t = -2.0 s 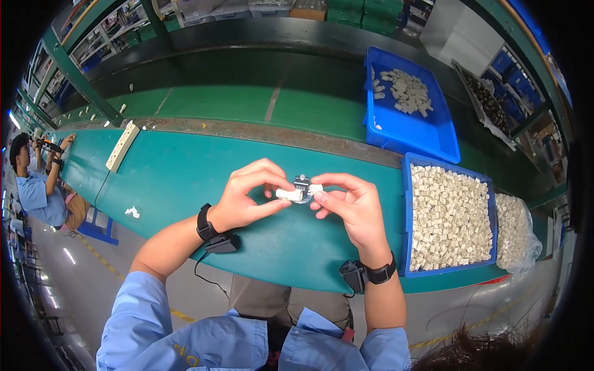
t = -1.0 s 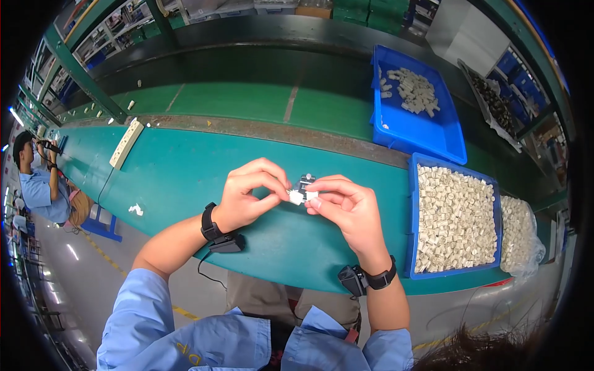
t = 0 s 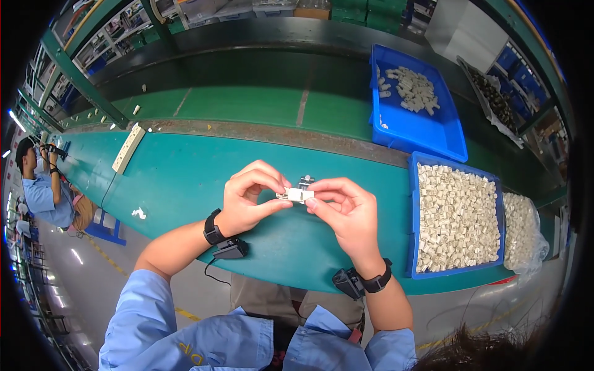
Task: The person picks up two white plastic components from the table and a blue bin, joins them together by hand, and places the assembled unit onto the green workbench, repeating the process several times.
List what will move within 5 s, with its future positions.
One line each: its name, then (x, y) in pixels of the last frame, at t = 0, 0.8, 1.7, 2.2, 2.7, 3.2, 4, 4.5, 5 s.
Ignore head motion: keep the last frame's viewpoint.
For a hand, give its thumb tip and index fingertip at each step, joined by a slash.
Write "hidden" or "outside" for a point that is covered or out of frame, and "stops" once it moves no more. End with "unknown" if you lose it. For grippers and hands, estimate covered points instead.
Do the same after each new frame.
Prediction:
white cylindrical plastic housing: (144, 88) (144, 88) (144, 88) (144, 88) (144, 88) (144, 88) (144, 88) (144, 88) (192, 114)
white cylindrical plastic housing: (136, 109) (136, 109) (136, 109) (136, 109) (136, 109) (136, 109) (136, 109) (152, 93) hidden
left hand: (288, 204)/(279, 191) (289, 206)/(282, 188) (287, 202)/(273, 191) (290, 208)/(274, 195) (292, 211)/(286, 192) (289, 178)/(295, 170) (236, 115)/(239, 107) (173, 94)/(169, 95) (199, 83)/(196, 83)
right hand: (312, 202)/(312, 185) (311, 204)/(313, 191) (317, 202)/(320, 188) (310, 206)/(312, 193) (307, 209)/(312, 192) (335, 163)/(342, 149) (439, 206)/(449, 195) (447, 230)/(453, 216) (439, 231)/(446, 222)

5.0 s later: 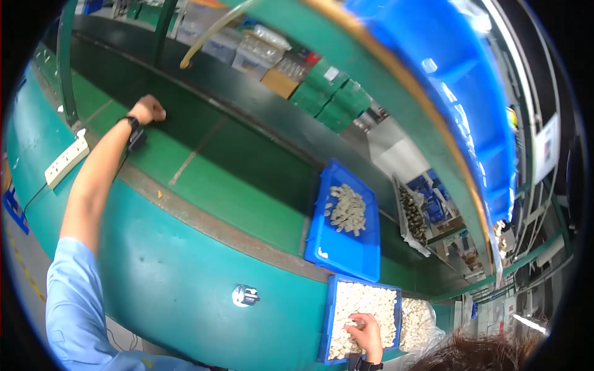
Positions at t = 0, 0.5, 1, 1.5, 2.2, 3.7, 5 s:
white cylindrical plastic housing: (159, 165) (217, 239) (223, 287) (244, 304) (247, 317) (245, 316) (243, 314)
small white plastic insert: hidden (357, 310) (326, 309) (271, 302) (258, 312) (249, 314) (254, 311)
left hand: (162, 117)/(159, 114) (211, 239)/(215, 230) (217, 280)/(224, 271) (238, 304)/(243, 290) (241, 318)/(245, 305) (244, 319)/(246, 303) (239, 321)/(240, 302)
right hand: (346, 325)/(352, 318) (352, 314)/(353, 309) (318, 310)/(317, 303) (271, 306)/(269, 295) (257, 318)/(260, 308) (252, 317)/(253, 311) (257, 315)/(259, 307)

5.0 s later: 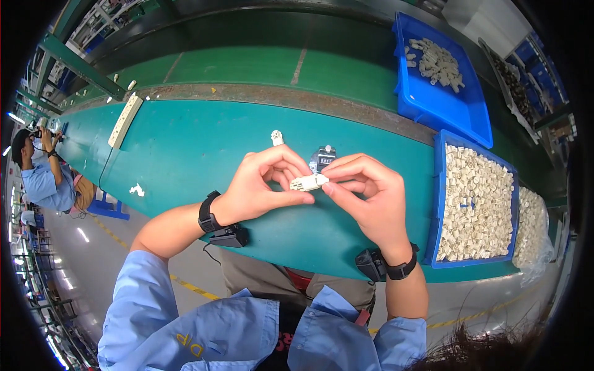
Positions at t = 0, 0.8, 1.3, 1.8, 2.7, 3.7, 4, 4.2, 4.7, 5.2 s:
white cylindrical plastic housing: (303, 184) (301, 186) (301, 189) (415, 62) hidden hidden hidden hidden hidden hidden
white cylindrical plastic housing: (278, 138) (278, 138) (278, 138) (277, 139) (275, 140) (297, 147) (300, 164) (313, 176) (308, 179) (307, 182)
small white plastic insert: hidden hidden hidden hidden hidden (466, 171) (357, 165) (350, 177) (334, 185) (334, 183)
left hand: (308, 201)/(306, 172) (304, 200)/(299, 180) (306, 203)/(301, 183) (293, 153)/(297, 135) (281, 149)/(280, 128) (280, 147)/(295, 147) (292, 172)/(298, 163) (306, 199)/(305, 175) stops
right hand: (327, 186)/(328, 173) (325, 189)/(326, 175) (320, 194)/(321, 177) (422, 113)/(415, 103) (377, 135)/(379, 124) (460, 177)/(460, 162) (358, 164)/(352, 155) (348, 178)/(345, 168) (336, 187)/(334, 175) (332, 190)/(328, 177)

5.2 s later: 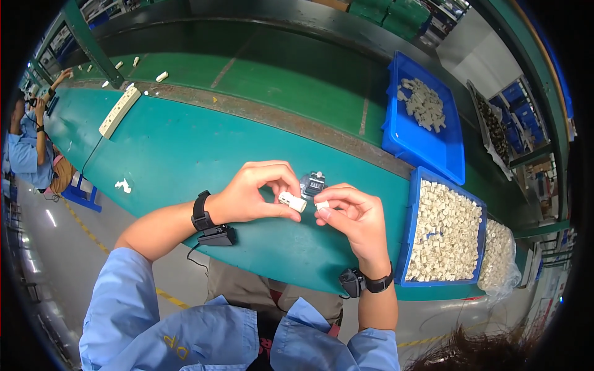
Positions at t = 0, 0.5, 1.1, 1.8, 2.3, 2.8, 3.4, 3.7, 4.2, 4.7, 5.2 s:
white cylindrical plastic housing: (292, 201) (293, 203) (290, 205) (294, 212) (418, 121) (440, 144) (440, 144) hidden hidden hidden hidden
small white plastic insert: (322, 205) (314, 207) (307, 207) (306, 215) hidden hidden hidden hidden hidden hidden hidden
white cylindrical plastic housing: (162, 76) (162, 76) (162, 76) (162, 76) (162, 76) (162, 76) (166, 66) (195, 93) (269, 161) stops
white cylindrical plastic housing: (135, 61) (135, 61) (135, 61) (135, 61) (135, 61) (135, 61) (135, 61) (135, 61) (135, 61) (135, 61) (166, 64)
left hand: (296, 220)/(295, 196) (296, 221)/(296, 198) (296, 221)/(291, 200) (296, 231)/(294, 205) (290, 170)/(295, 162) (286, 153)/(288, 147) (191, 74)/(190, 70) (161, 54)/(156, 55) (187, 69)/(184, 66) (208, 76)/(207, 72) (210, 48)/(206, 48)
right hand: (320, 211)/(318, 200) (315, 216)/(316, 199) (308, 215)/(312, 201) (301, 222)/(308, 206) (393, 150)/(394, 140) (323, 163)/(335, 146) (431, 245)/(431, 242) (435, 256)/(435, 253) (432, 254)/(433, 245) (431, 251)/(431, 241) (431, 254)/(430, 247)

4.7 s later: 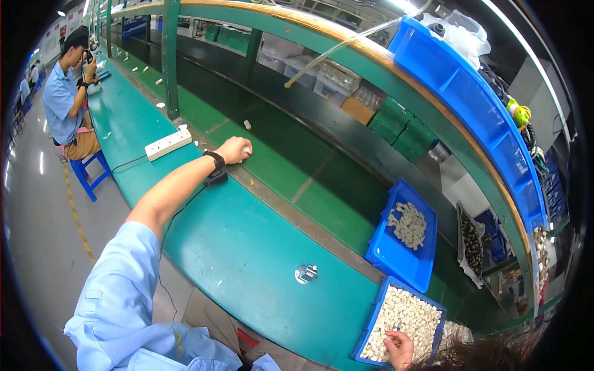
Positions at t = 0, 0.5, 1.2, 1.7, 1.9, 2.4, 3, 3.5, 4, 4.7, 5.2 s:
white cylindrical plastic housing: (248, 124) (260, 145) (284, 185) (261, 218) (250, 233) (299, 263) (301, 267) (294, 285) (291, 294) stops
small white plastic insert: hidden hidden hidden (342, 288) (334, 276) (336, 279) (327, 284) (317, 290) (314, 294) stops
left hand: (248, 154)/(248, 150) (255, 126)/(251, 125) (278, 192)/(277, 184) (261, 239)/(275, 226) (250, 238)/(264, 223) (293, 269)/(299, 255) (294, 272)/(298, 258) (287, 301)/(294, 285) (284, 307)/(291, 294) (283, 309)/(293, 296) (289, 299)/(295, 292)
right hand: (388, 341)/(389, 334) (387, 344)/(387, 339) (394, 336)/(394, 333) (342, 290)/(340, 282) (334, 277)/(330, 270) (340, 277)/(335, 273) (328, 286)/(328, 277) (318, 292)/(320, 283) (312, 298)/(314, 287) stops

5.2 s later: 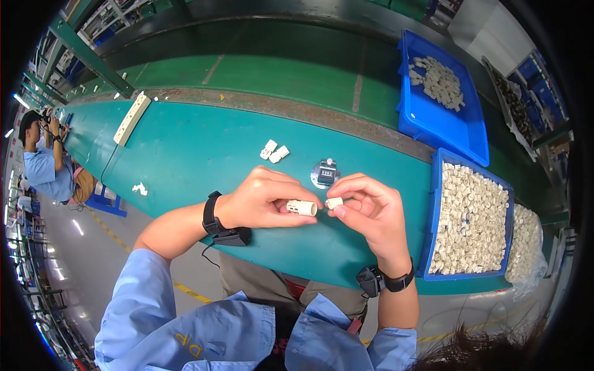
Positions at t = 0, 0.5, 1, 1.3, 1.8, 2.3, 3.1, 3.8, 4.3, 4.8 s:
white cylindrical plastic housing: (268, 149) (268, 149) (268, 149) (268, 149) (268, 149) (268, 149) (268, 149) (276, 152) (299, 179) (303, 192)
small white plastic insert: (334, 202) (323, 207) (321, 209) (321, 209) (319, 209) hidden hidden hidden hidden hidden
small white plastic insert: hidden hidden hidden hidden hidden hidden hidden hidden (357, 176) (337, 189)
left hand: (309, 220)/(314, 207) (308, 219)/(314, 204) (309, 218)/(317, 200) (309, 220)/(316, 202) (309, 222)/(315, 205) (316, 223)/(324, 199) (310, 197)/(333, 159) (277, 159)/(280, 143) (304, 191)/(311, 172) (306, 206)/(314, 188)
right hand: (335, 209)/(335, 194) (327, 214)/(326, 197) (327, 214)/(325, 201) (328, 215)/(325, 204) (323, 217)/(320, 206) (324, 210)/(324, 194) (448, 218)/(453, 210) (449, 217)/(452, 212) (355, 182)/(352, 159) (338, 195)/(332, 179)

